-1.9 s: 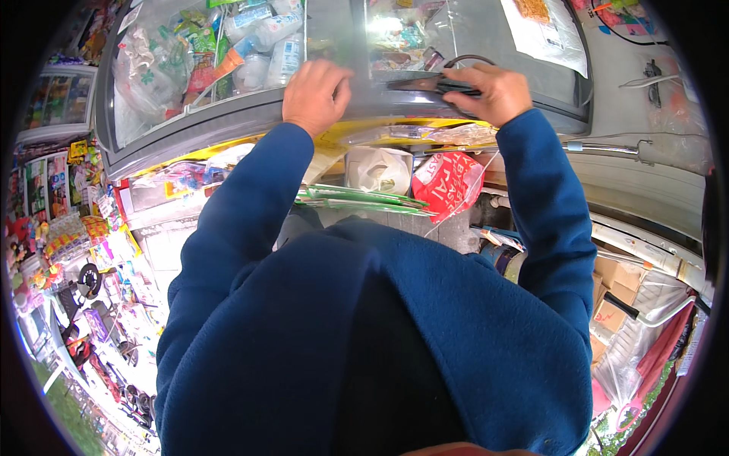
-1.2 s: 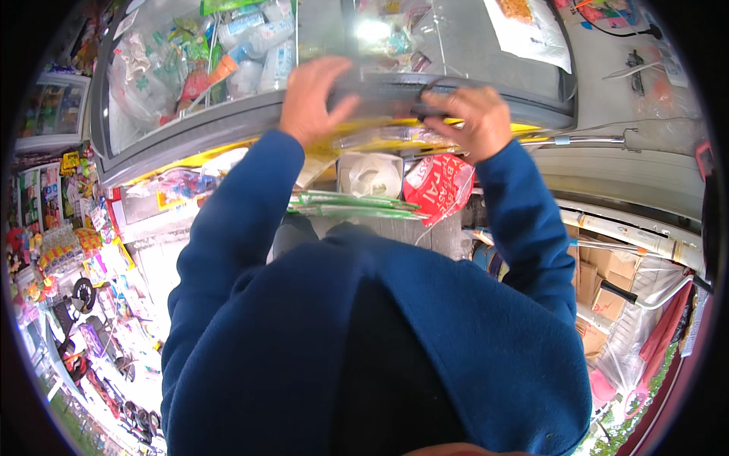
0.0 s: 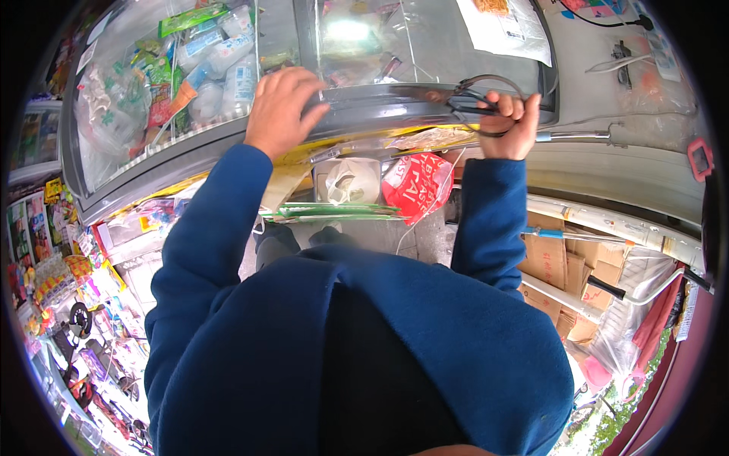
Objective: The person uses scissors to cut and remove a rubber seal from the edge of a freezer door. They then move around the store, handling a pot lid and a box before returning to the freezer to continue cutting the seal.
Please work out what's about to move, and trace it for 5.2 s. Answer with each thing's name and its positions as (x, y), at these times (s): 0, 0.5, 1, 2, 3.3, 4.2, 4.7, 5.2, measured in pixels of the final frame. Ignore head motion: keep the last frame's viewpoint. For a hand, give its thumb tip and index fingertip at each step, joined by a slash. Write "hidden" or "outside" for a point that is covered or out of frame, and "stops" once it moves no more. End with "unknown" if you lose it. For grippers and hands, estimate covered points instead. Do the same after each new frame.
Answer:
black-handled scissors: (461, 101) (349, 90) (369, 83) (477, 108) (475, 109) (417, 111) (413, 113) (397, 106)
left hand: (326, 101)/(323, 81) (320, 117)/(314, 98) (331, 122)/(320, 113) outside/(290, 15) outside/(296, 14) outside/(307, 7) outside/(312, 5) outside/(313, 10)
right hand: (540, 99)/(517, 116) (411, 38)/(390, 60) (389, 70)/(378, 74) (530, 89)/(507, 106) (519, 86)/(497, 98) (488, 84)/(462, 103) (485, 93)/(455, 110) (476, 78)/(445, 102)

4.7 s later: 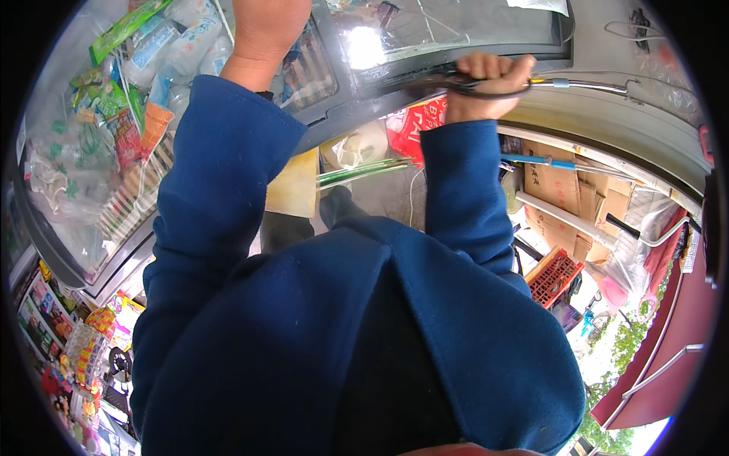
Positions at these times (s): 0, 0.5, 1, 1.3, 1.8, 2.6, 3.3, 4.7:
black-handled scissors: (456, 83) (440, 78) (476, 79) (475, 81) (437, 82) (433, 79) (451, 74) (426, 62)
right hand: (537, 66)/(504, 82) (531, 52)/(496, 74) (551, 70)/(512, 84) (540, 66)/(503, 81) (530, 61)/(496, 75) (528, 50)/(491, 71) (543, 52)/(508, 72) (511, 4)/(488, 38)

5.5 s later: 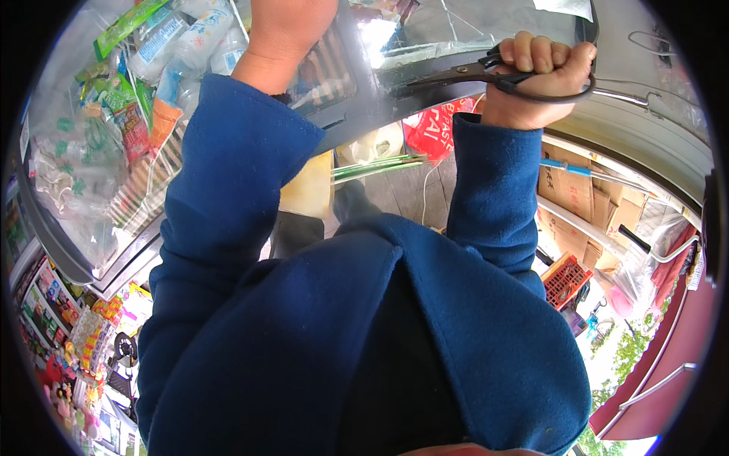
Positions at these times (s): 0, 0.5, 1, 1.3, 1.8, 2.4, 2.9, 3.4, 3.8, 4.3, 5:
black-handled scissors: (487, 73) (460, 79) (457, 77) (480, 74) (457, 40) (433, 10) (443, 45) (449, 59) (453, 57) (444, 62) (474, 62)
left hand: outside outside outside outside (311, 173)/(298, 171) (319, 198)/(305, 181) (243, 114)/(236, 107) (238, 107)/(233, 111) stops
right hand: (572, 38)/(537, 62) (561, 45)/(525, 70) (554, 50)/(522, 74) (545, 63)/(520, 75) outside outside (526, 3)/(498, 21) (531, 13)/(500, 35) (524, 31)/(496, 48) (528, 36)/(497, 51) (551, 55)/(520, 55)

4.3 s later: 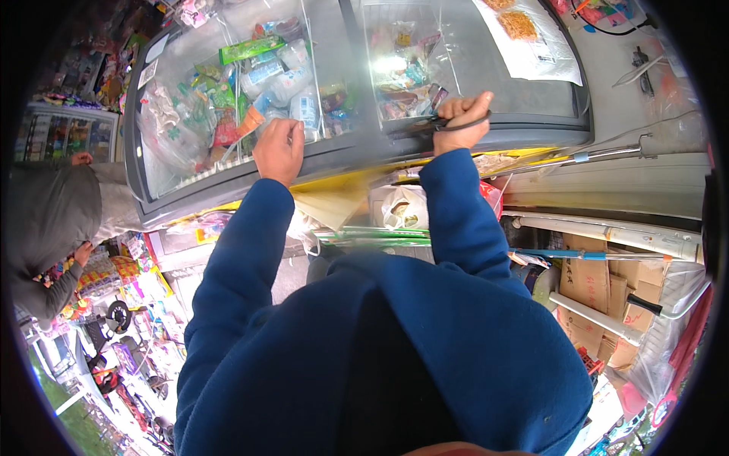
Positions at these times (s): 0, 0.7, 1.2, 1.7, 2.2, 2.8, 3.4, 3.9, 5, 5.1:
black-handled scissors: (435, 123) (466, 128) (441, 124) (456, 114) (385, 115) (315, 122) (495, 156) (492, 144) (485, 136) (485, 139)
left hand: (300, 126)/(298, 129) (301, 125)/(298, 128) (303, 125)/(299, 128) (320, 120)/(316, 119) (260, 235)/(264, 229) (264, 280)/(265, 271) (332, 224)/(329, 205) (360, 166)/(360, 137) (417, 202)/(419, 180) (399, 219)/(401, 207)
right hand: (497, 98)/(474, 113) (528, 115)/(501, 119) (501, 103)/(475, 114) (483, 76)/(478, 91) (309, 105)/(320, 102) (313, 132)/(318, 117) (481, 138)/(490, 144) (485, 129)/(492, 132) (482, 135)/(497, 125) (486, 135)/(501, 128)

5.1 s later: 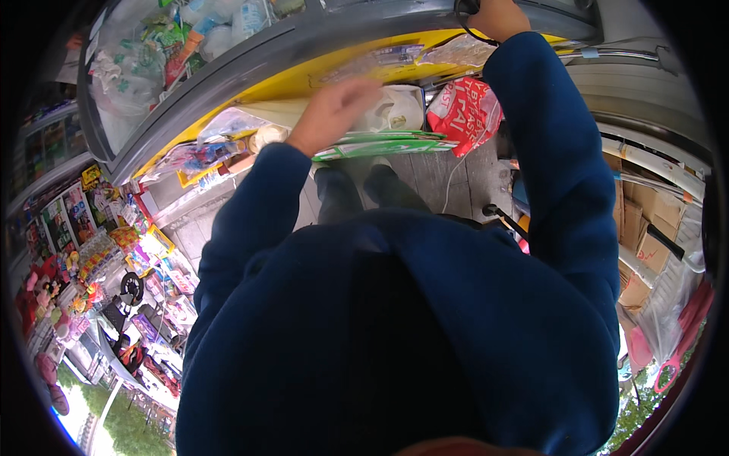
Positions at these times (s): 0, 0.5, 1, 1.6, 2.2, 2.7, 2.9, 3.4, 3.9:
black-handled scissors: (467, 16) (506, 25) (564, 45) (529, 16) (259, 55) (244, 58) (239, 57) (205, 80) (241, 100)
flattened green cardboard box: (385, 145) (385, 145) (371, 151) (322, 180) (254, 213) (246, 199) (239, 194) (226, 186) (81, 74)
left hand: (369, 107)/(372, 95) (344, 162)/(344, 151) (367, 150)/(366, 149) (314, 181)/(315, 179) (251, 211)/(255, 211) (240, 195)/(243, 196) (234, 191)/(235, 188) (265, 184)/(255, 178) (241, 159)/(230, 149)
right hand: (468, 10)/(486, 5) (490, 15)/(509, 9) (520, 22)/(535, 11) (513, 5)/(524, 1) (273, 71)/(282, 35) (237, 85)/(237, 48) (234, 89)/(235, 50) (226, 93)/(229, 57) (249, 49)/(273, 63)

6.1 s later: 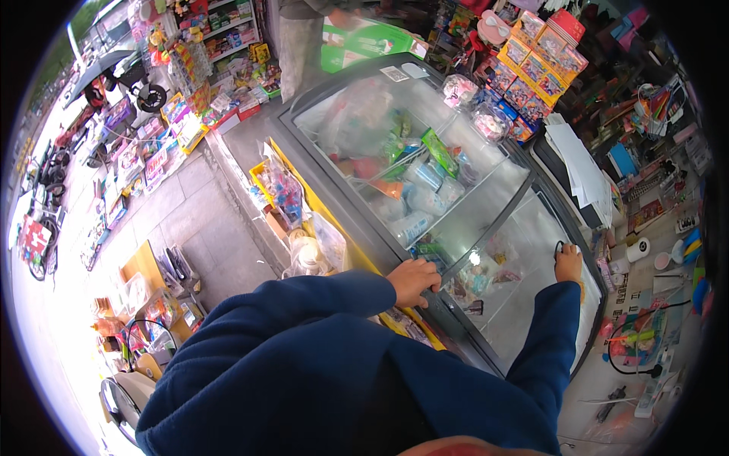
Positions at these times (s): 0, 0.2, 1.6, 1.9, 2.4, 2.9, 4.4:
left hand: (423, 303)/(433, 290) (422, 303)/(433, 290) (202, 217)/(208, 229) (210, 190)/(213, 201) (188, 197)/(188, 195) (260, 98)/(270, 90) (245, 87)/(247, 88)
right hand: (558, 260)/(557, 258) (561, 264)/(559, 258) (313, 157)/(325, 145) (323, 153)/(327, 149) (331, 141)/(342, 144) (333, 113)/(366, 109) (286, 55)/(292, 58)

